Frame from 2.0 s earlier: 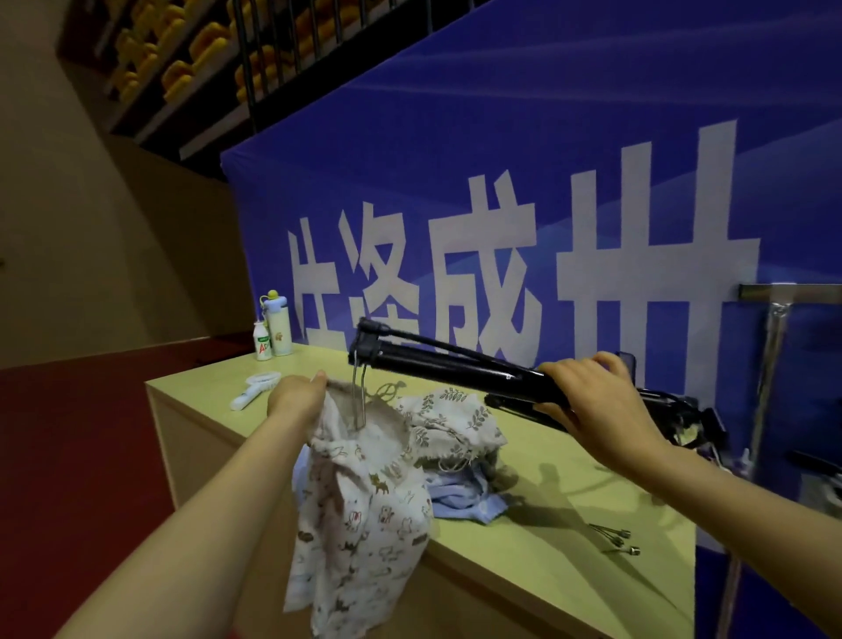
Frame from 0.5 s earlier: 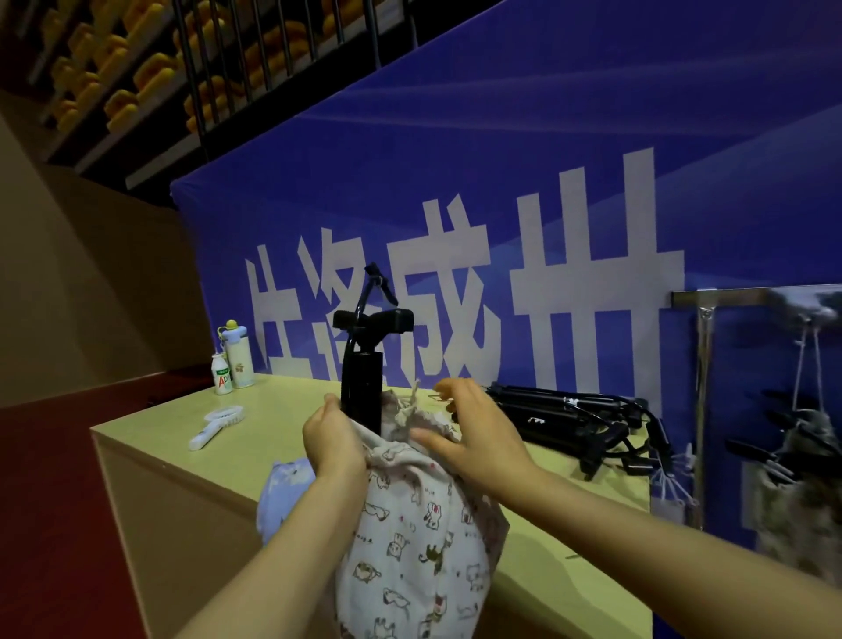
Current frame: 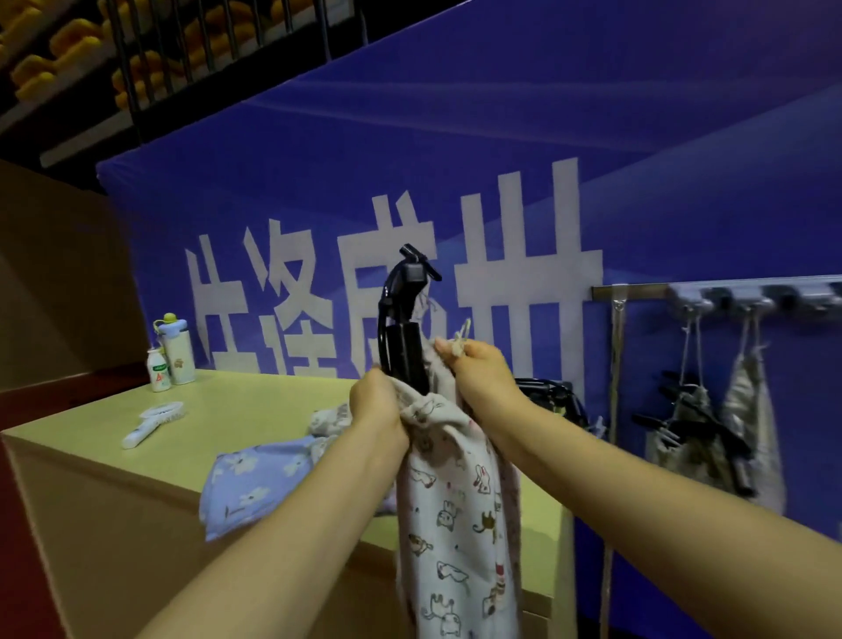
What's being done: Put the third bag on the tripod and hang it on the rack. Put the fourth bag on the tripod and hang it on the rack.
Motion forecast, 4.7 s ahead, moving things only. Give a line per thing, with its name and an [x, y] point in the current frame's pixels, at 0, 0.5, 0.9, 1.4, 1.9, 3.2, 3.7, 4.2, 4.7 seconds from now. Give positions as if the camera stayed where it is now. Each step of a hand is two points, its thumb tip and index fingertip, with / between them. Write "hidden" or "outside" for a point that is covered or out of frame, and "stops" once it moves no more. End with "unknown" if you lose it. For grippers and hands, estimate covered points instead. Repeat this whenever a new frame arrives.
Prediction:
white animal-print drawstring bag: [458, 514] [796, 576] outside outside outside [815, 448] [816, 468] stops
black tripod-like hand pump: [404, 349] [737, 362] outside outside [827, 408] [770, 443] [781, 449] stops
right hand: [436, 343]/[432, 364] [767, 330]/[738, 341] outside outside [813, 310]/[812, 324] [812, 322]/[813, 331] [679, 283]/[679, 289] [515, 426]/[516, 425] [510, 501]/[513, 490]

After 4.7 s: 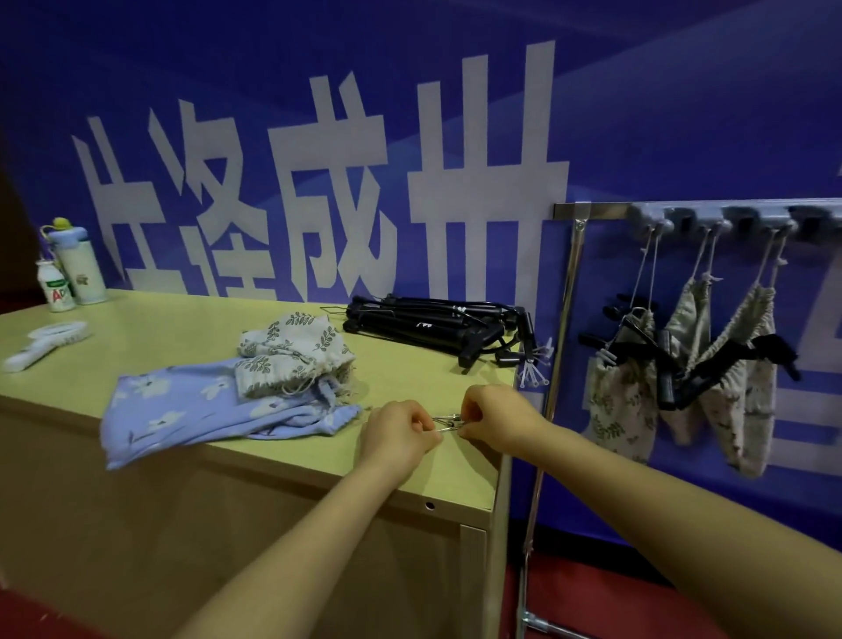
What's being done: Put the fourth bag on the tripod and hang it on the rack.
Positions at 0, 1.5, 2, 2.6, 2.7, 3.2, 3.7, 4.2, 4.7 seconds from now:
white leaf-print drawstring bag: [295, 356] [272, 329] [259, 279] [109, 457] [148, 470] [262, 450] [314, 425] [341, 417] [320, 419]
black tripod-like hand pump: [421, 329] [421, 329] [421, 329] [421, 329] [421, 329] [421, 329] [421, 329] [416, 323] [401, 307]
small metal inflation needle: [447, 422] [286, 289] [248, 187] [159, 338] [167, 347] hidden hidden hidden hidden
left hand: [439, 430]/[435, 427] [238, 295]/[223, 311] [158, 192]/[164, 225] [46, 210]/[51, 253] [97, 241]/[97, 281] [246, 263]/[236, 292] [288, 279]/[286, 305] [306, 305]/[301, 325] [277, 306]/[271, 326]
right hand: [457, 421]/[461, 410] [291, 305]/[288, 310] [253, 210]/[249, 208] [197, 343]/[200, 356] [204, 354]/[210, 360] [257, 361]/[259, 370] [388, 310]/[401, 313] [425, 338]/[427, 323] [410, 316]/[415, 301]

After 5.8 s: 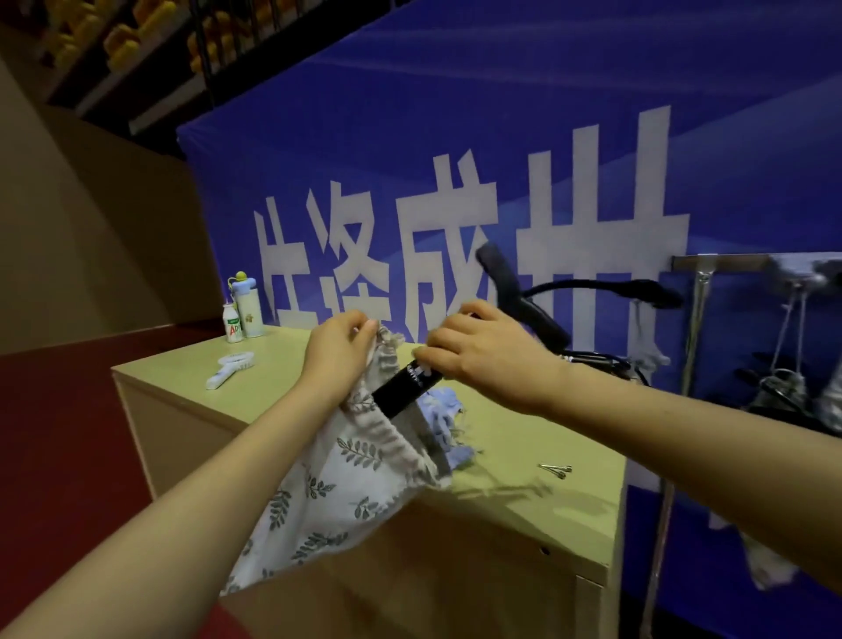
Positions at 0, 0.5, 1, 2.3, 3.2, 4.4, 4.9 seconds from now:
white leaf-print drawstring bag: [335, 481] [377, 472] [390, 432] outside outside outside outside
black tripod-like hand pump: [434, 369] [439, 368] [470, 415] outside outside outside outside
left hand: [370, 313]/[369, 334] [353, 308]/[363, 329] [405, 267]/[422, 284] outside outside outside outside
right hand: [448, 367]/[420, 356] [432, 434]/[442, 443] [457, 429]/[457, 418] outside outside outside outside

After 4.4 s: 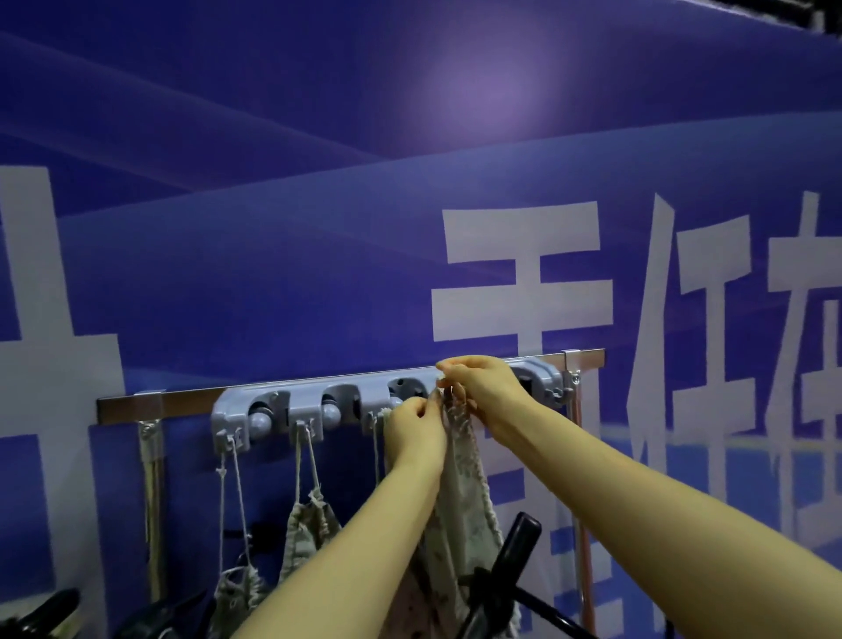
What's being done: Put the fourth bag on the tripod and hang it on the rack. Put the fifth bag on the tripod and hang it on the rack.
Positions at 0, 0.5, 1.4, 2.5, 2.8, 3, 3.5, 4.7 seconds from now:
white leaf-print drawstring bag: [463, 520] [452, 553] outside outside hidden hidden hidden hidden
black tripod-like hand pump: [493, 589] [439, 627] outside outside hidden hidden hidden hidden
left hand: [430, 383]/[445, 409] [443, 438]/[450, 456] unknown
right hand: [443, 365]/[435, 370] [459, 407]/[454, 413] outside unknown

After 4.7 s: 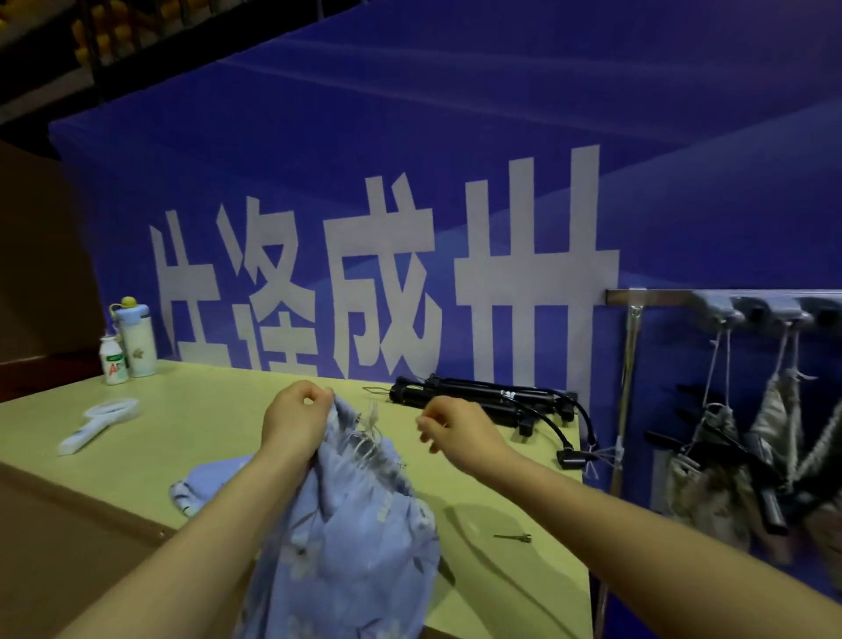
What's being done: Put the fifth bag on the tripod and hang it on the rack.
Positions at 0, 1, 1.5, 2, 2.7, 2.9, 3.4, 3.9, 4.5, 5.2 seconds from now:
blue floral drawstring bag: [349, 540] [389, 520] [377, 512] [291, 556] [308, 557] [296, 563] [246, 582] [332, 578] [347, 589] outside
black tripod-like hand pump: [467, 406] [464, 407] [451, 413] [409, 406] [419, 388] [417, 401] [397, 453] [370, 432] [309, 382] [667, 403]
left hand: [326, 385]/[324, 410] [372, 417]/[371, 432] [346, 415]/[347, 433] [218, 410]/[225, 418] [250, 387]/[259, 409] [227, 392]/[238, 414] [297, 380]/[297, 407] [341, 385]/[343, 415] [269, 409]/[290, 413] [612, 435]/[668, 444]
right hand: [419, 416]/[422, 429] [475, 417]/[486, 395] [467, 421]/[474, 403] [445, 430]/[451, 397] [459, 429]/[470, 390] [471, 441]/[475, 397] [447, 462]/[440, 421] [390, 430]/[385, 421] [341, 464]/[371, 412] [742, 367]/[780, 431]

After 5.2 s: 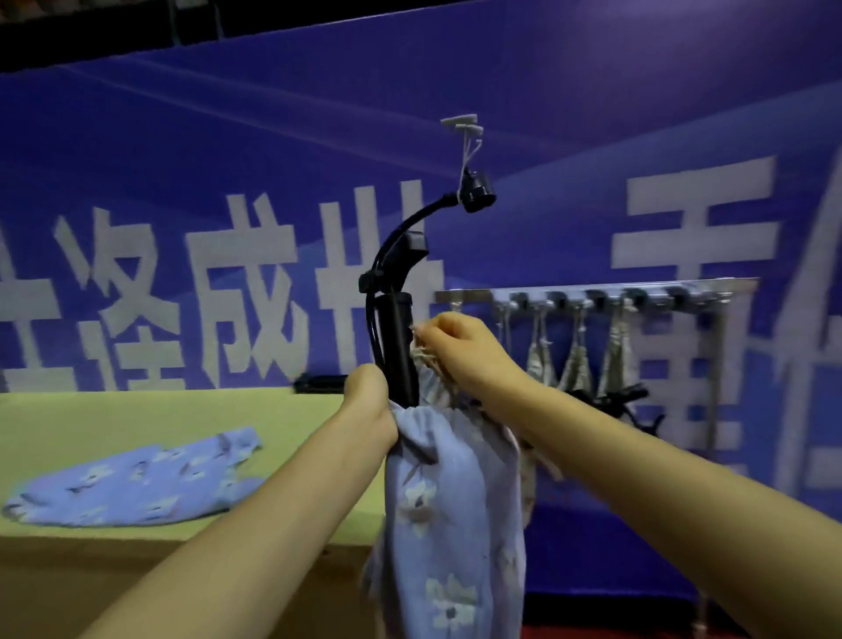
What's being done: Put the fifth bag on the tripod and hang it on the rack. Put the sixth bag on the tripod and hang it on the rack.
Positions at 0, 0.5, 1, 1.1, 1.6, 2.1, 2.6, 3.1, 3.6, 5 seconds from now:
blue floral drawstring bag: [454, 520] [618, 511] [715, 500] [717, 493] [673, 473] [663, 433] [663, 424] [652, 439] stops
black tripod-like hand pump: [397, 349] [600, 348] [673, 361] [673, 360] [665, 381] [665, 360] [659, 368] [678, 398] [678, 398] hidden
blue floral drawstring bag: [145, 485] hidden hidden hidden hidden hidden hidden hidden hidden [119, 473]
left hand: [377, 377]/[401, 374] [569, 362]/[590, 363] [629, 340]/[672, 346] [624, 327]/[683, 332] [630, 310]/[670, 334] [664, 316]/[672, 327] [659, 317]/[655, 334] [643, 341]/[644, 352] [580, 353]/[586, 364] [249, 483]/[241, 492]
right hand: [415, 319]/[427, 350] [635, 335]/[639, 350] [689, 325]/[679, 323] [689, 324]/[683, 321] [698, 338]/[694, 331] [662, 292]/[658, 301] [669, 298]/[664, 306] [688, 353]/[683, 361] [665, 437]/[672, 441] [351, 471]/[349, 469]

